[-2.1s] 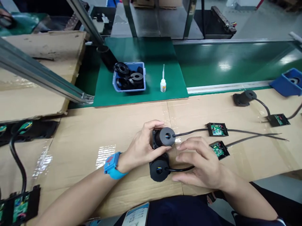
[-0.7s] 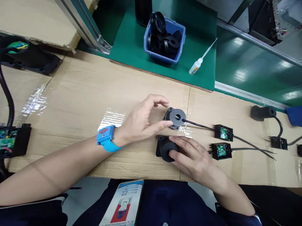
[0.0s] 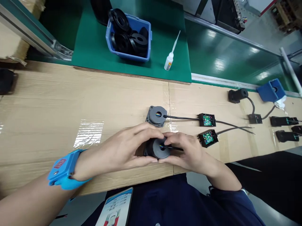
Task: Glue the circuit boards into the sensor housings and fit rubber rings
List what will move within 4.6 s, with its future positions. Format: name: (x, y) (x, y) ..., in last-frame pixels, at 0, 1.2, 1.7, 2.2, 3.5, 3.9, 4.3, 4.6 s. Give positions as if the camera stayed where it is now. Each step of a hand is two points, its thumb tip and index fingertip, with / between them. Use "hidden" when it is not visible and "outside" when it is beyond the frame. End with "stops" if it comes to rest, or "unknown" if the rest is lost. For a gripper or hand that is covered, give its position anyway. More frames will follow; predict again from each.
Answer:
black sensor housing with cable and circuit box: (157, 116) (163, 114) (202, 100) (234, 94) stops
black sensor housing with cable and circuit box: (158, 148) (154, 134) (188, 109) (223, 98) stops
black sensor housing with cable and circuit box: hidden hidden hidden hidden outside outside (1, 83) (98, 104)
black sensor housing with cable and circuit box: hidden hidden hidden hidden outside outside (56, 75) (127, 86)
left hand: (156, 159)/(165, 137) (152, 147)/(153, 111) (186, 118)/(192, 98) (216, 106)/(219, 98) outside (23, 87)/(5, 50) (73, 86)/(63, 64) (115, 115)/(118, 74)
right hand: (161, 162)/(164, 145) (180, 140)/(180, 136) (228, 136)/(237, 115) (234, 143)/(247, 135) outside outside outside/(126, 222) (231, 190)/(208, 189)

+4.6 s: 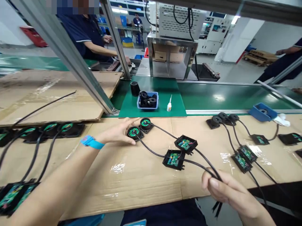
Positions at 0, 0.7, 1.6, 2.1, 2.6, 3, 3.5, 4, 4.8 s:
black sensor housing with cable and circuit box: (134, 133) (165, 146) (165, 146) (165, 146) (165, 145) (162, 152) (162, 158) stops
black sensor housing with cable and circuit box: (146, 124) (167, 129) stops
white glue bottle: (169, 106) (169, 106) (169, 107) (182, 113) (195, 126) (196, 128) (194, 136) (192, 148) (189, 149)
left hand: (138, 142)/(141, 119) (165, 144)/(160, 127) (153, 106)/(150, 103) (153, 147)/(146, 144) (170, 151)/(166, 135) (169, 157)/(163, 143) (166, 163)/(169, 157) (166, 168)/(163, 154) (167, 165)/(163, 162)
right hand: (211, 180)/(203, 191) (234, 147)/(235, 141) (169, 108)/(170, 105) (178, 114)/(178, 114) (199, 120)/(196, 124) (199, 122)/(197, 127) (198, 127)/(194, 137) (191, 149)/(188, 148) (182, 152)/(183, 150)

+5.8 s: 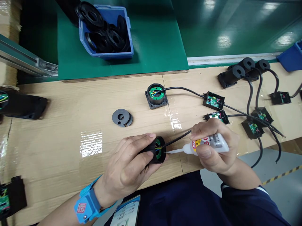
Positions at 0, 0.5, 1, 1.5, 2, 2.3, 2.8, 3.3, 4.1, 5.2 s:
black sensor housing with cable and circuit box: (154, 151) (153, 152) (155, 148) (163, 148) (163, 149) stops
black sensor housing with cable and circuit box: (156, 95) (156, 95) (156, 95) (156, 95) (156, 95) (156, 95) (156, 95) (153, 119) (154, 124) (160, 122)
white glue bottle: (208, 145) (208, 147) (220, 137) (196, 127) (195, 127) (197, 126) (221, 99) (213, 95) (204, 106) (205, 102)
left hand: (159, 158)/(152, 162) (163, 159)/(151, 150) (165, 161)/(150, 139) (167, 161)/(156, 144) (167, 163)/(156, 145) (168, 163)/(156, 144) (165, 112)/(144, 85) (157, 122)/(157, 102) (156, 128)/(160, 105) (164, 131)/(165, 109)
right hand: (192, 154)/(193, 142) (193, 154)/(193, 142) (219, 139)/(203, 133) (180, 129)/(189, 132) (183, 128)/(187, 131) (186, 123)/(189, 128) (233, 75)/(218, 101) (218, 78)/(209, 98) (194, 101)/(193, 109) (201, 95)/(197, 104)

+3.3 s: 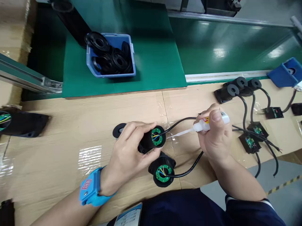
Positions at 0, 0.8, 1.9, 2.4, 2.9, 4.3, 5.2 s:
black sensor housing with cable and circuit box: (153, 139) (154, 144) (160, 140) (163, 142) (163, 143) (160, 137) (160, 137)
white glue bottle: (210, 122) (202, 133) (203, 129) (194, 133) (194, 130) (161, 71) (161, 71)
black rubber ring: (119, 131) (119, 131) (119, 131) (119, 131) (119, 131) (116, 130) (150, 177)
left hand: (157, 141)/(157, 125) (156, 148)/(161, 128) (164, 151)/(165, 128) (166, 153)/(167, 131) (164, 153)/(166, 130) (107, 142)/(111, 137) (164, 182)/(150, 192)
right hand: (214, 110)/(206, 122) (192, 129)/(192, 133) (199, 124)/(195, 130) (180, 133)/(186, 135) (182, 128)/(187, 132) (191, 142)/(191, 135) (182, 176)/(176, 174)

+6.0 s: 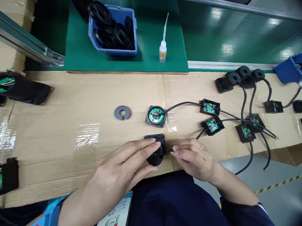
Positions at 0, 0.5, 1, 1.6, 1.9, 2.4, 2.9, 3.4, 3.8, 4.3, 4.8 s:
black rubber ring: (155, 153) (159, 148) (159, 149) (154, 148) stops
black rubber ring: (122, 113) (122, 113) (122, 113) (122, 113) (122, 113) (122, 113) (122, 113) (122, 113) (122, 113) (123, 113) (128, 117)
left hand: (156, 168)/(162, 145) (158, 161)/(164, 142) (157, 165)/(162, 142) (152, 147)/(159, 134) (151, 147)/(165, 145) (153, 149)/(163, 138) (155, 131)/(155, 118) (152, 131)/(155, 120) (154, 130)/(156, 122) (126, 126)/(128, 114) (131, 124)/(129, 103)
right hand: (176, 154)/(174, 154) (175, 160)/(172, 158) (161, 163)/(161, 154) (163, 161)/(160, 154) (161, 163)/(161, 154) (164, 167)/(161, 155) (164, 165)/(160, 153) (172, 126)/(169, 114) (164, 117)/(169, 119) (167, 114)/(171, 118) (168, 115)/(172, 120)

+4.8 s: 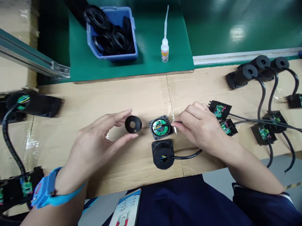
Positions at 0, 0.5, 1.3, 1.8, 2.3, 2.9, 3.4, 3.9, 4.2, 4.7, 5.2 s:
black sensor housing with cable and circuit box: (163, 154) (163, 154) (163, 154) (163, 154) (163, 154) (163, 154) (163, 154) (171, 153) (168, 152) (161, 151) (155, 153)
black rubber ring: (164, 158) (164, 158) (164, 158) (164, 158) (164, 158) (164, 158) (164, 158) (172, 155) (168, 153) (161, 153) (156, 156)
black rubber ring: (133, 124) (158, 127) (159, 129) (160, 130) (159, 129) (159, 127) (156, 126) (155, 125) (155, 125) (159, 127) (161, 128)
left hand: (136, 133)/(132, 112) (168, 138)/(153, 118) (165, 138)/(157, 116) (162, 138)/(159, 117) (152, 127)/(159, 117) (153, 126)/(165, 119) (156, 139)/(165, 122) unknown
right hand: (173, 123)/(179, 126) (173, 123)/(177, 126) (172, 123)/(176, 124) (165, 145)/(162, 134) (165, 142)/(164, 136) (173, 144)/(167, 137) (167, 153)/(169, 134) (169, 145)/(170, 137) (168, 145)/(170, 138) (167, 152)/(169, 139) (165, 152)/(162, 136)

